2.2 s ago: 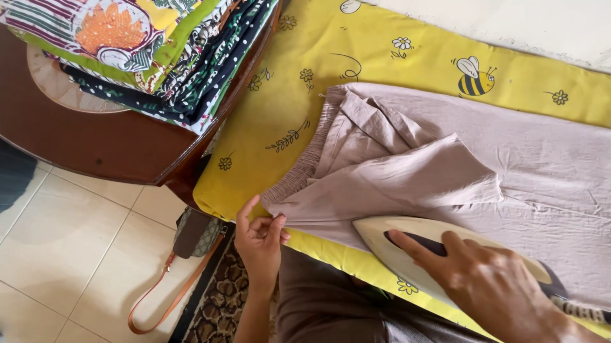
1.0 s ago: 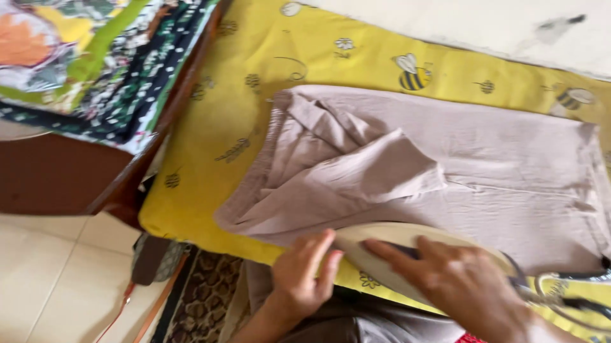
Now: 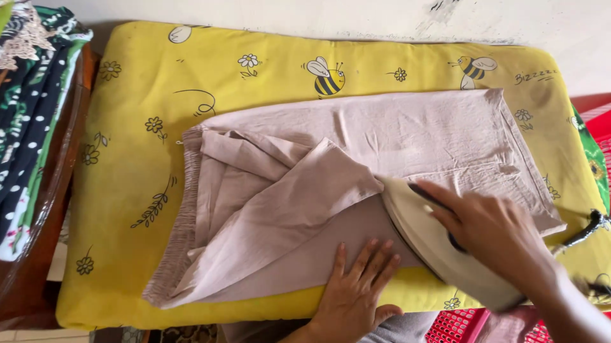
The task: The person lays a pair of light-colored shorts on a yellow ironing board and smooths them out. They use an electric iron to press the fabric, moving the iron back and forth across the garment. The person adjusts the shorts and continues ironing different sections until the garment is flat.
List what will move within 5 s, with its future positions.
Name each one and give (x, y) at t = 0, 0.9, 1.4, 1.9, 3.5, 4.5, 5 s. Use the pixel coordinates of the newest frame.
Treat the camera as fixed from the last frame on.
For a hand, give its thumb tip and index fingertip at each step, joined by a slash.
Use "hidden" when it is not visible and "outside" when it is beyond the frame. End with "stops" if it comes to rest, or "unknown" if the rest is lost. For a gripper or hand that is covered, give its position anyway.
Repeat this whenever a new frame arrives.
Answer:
cream and purple electric iron: (458, 240) (575, 238) (564, 101) (562, 87) stops
light mauve shorts: (353, 191) (353, 191) (353, 191) (353, 191) (382, 185) (360, 198) (362, 197)
left hand: (403, 313)/(397, 257) (404, 315)/(397, 257) (390, 273)/(399, 257) (338, 274)/(332, 245) (198, 297)/(210, 286) (226, 147)/(225, 143) (228, 129)/(215, 133)
right hand: (430, 205)/(418, 174) (553, 204)/(545, 177) (539, 70)/(564, 72) (406, 99)/(419, 73) unknown

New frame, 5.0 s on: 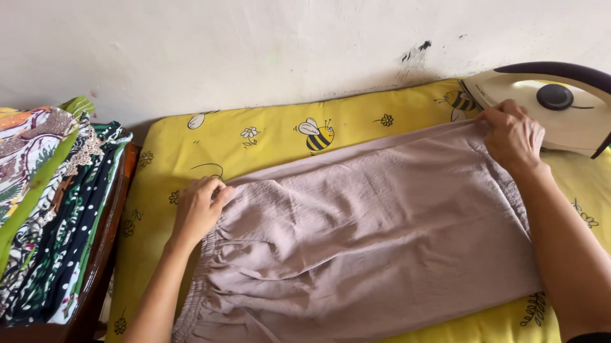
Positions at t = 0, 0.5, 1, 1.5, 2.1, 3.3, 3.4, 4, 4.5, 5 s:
left hand: (232, 190)/(222, 195) (217, 187)/(214, 190) (223, 179)/(210, 194) (218, 190)/(207, 193) (217, 223)/(196, 207) (236, 178)/(233, 178) (239, 178)/(236, 176) (279, 230)/(262, 197) (317, 232)/(302, 197) (352, 190)/(341, 154)
right hand: (495, 118)/(482, 119) (520, 120)/(512, 117) (495, 123)/(496, 124) (494, 120)/(492, 118) (500, 167)/(496, 159) (446, 118)/(452, 121) (441, 120)/(447, 122) (492, 184)/(507, 152) (516, 150)/(504, 148) (475, 115)/(477, 118)

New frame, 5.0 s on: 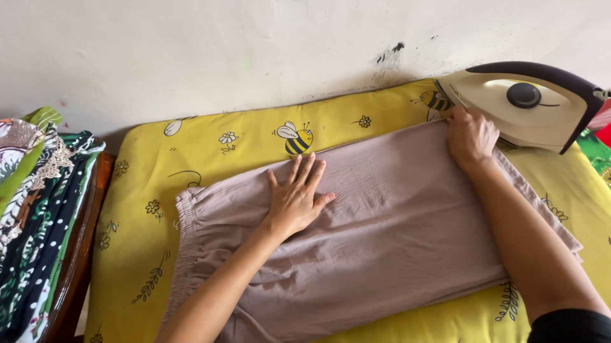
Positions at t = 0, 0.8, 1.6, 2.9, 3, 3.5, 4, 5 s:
cream and purple electric iron: (519, 105) (442, 156) (410, 143) (521, 159) (516, 153) (559, 188) (421, 267) outside
light mauve shorts: (358, 238) (343, 243) stops
left hand: (335, 195)/(323, 160) (310, 189)/(287, 166) (294, 190)/(271, 165) (387, 161)/(370, 132) (387, 161)/(369, 134) (380, 203)/(378, 168) (251, 303)/(238, 261) (249, 297)/(236, 255)
right hand: (454, 116)/(456, 120) (393, 144)/(427, 131) (364, 135)/(390, 114) (470, 130)/(523, 131) (466, 122)/(523, 121) (503, 156)/(550, 149) (374, 287)/(388, 256) outside/(582, 183)

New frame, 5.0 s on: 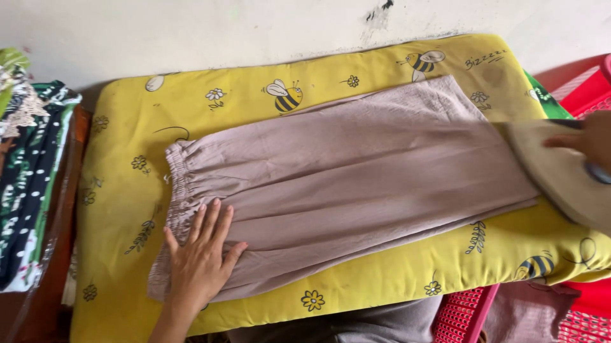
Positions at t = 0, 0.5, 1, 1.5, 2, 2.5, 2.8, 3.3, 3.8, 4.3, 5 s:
cream and purple electric iron: (582, 176) (511, 177) (250, 253) (332, 250) (275, 157) (336, 171) (495, 121) (533, 90) stops
light mauve shorts: (339, 191) (339, 191) (328, 188) (332, 190) (341, 188) (338, 190) (338, 190) (338, 190) (350, 187) (351, 201) (344, 198)
left hand: (245, 243)/(231, 206) (187, 245)/(166, 250) (161, 250)/(156, 261) (164, 250)/(157, 260) (186, 144)/(189, 149) (209, 148)/(198, 142) (240, 160)/(221, 134) (235, 161)/(221, 135) (193, 299)/(196, 284) (81, 316)/(101, 292) (150, 157)/(140, 153)
right hand: (578, 133)/(541, 141) (511, 159)/(525, 153) (219, 269)/(220, 244) (314, 286)/(314, 261) (242, 146)/(257, 130) (301, 150)/(323, 135) (462, 94)/(498, 92) (483, 88)/(505, 56) (508, 207)/(497, 192) unknown

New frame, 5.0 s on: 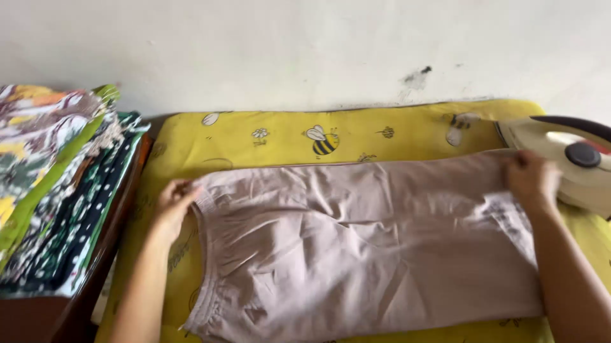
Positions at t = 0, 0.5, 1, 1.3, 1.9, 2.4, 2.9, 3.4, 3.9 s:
light mauve shorts: (368, 248) (363, 229) (366, 226) (366, 226) (366, 229) (371, 231) (371, 231) (359, 229) (360, 233)
left hand: (195, 188)/(187, 183) (186, 175)/(184, 173) (200, 231)/(188, 214) (206, 290)/(188, 259) (199, 296)/(183, 271) (293, 198)/(281, 178) (289, 195)/(272, 169) (293, 200)/(274, 170) (232, 275)/(225, 238)
right hand: (510, 161)/(514, 161) (514, 132)/(512, 142) (507, 180)/(523, 174) (552, 232)/(554, 223) (543, 243)/(555, 235) (422, 173)/(421, 153) (435, 190)/(438, 166) (559, 262)/(573, 271) (524, 216)/(534, 210)

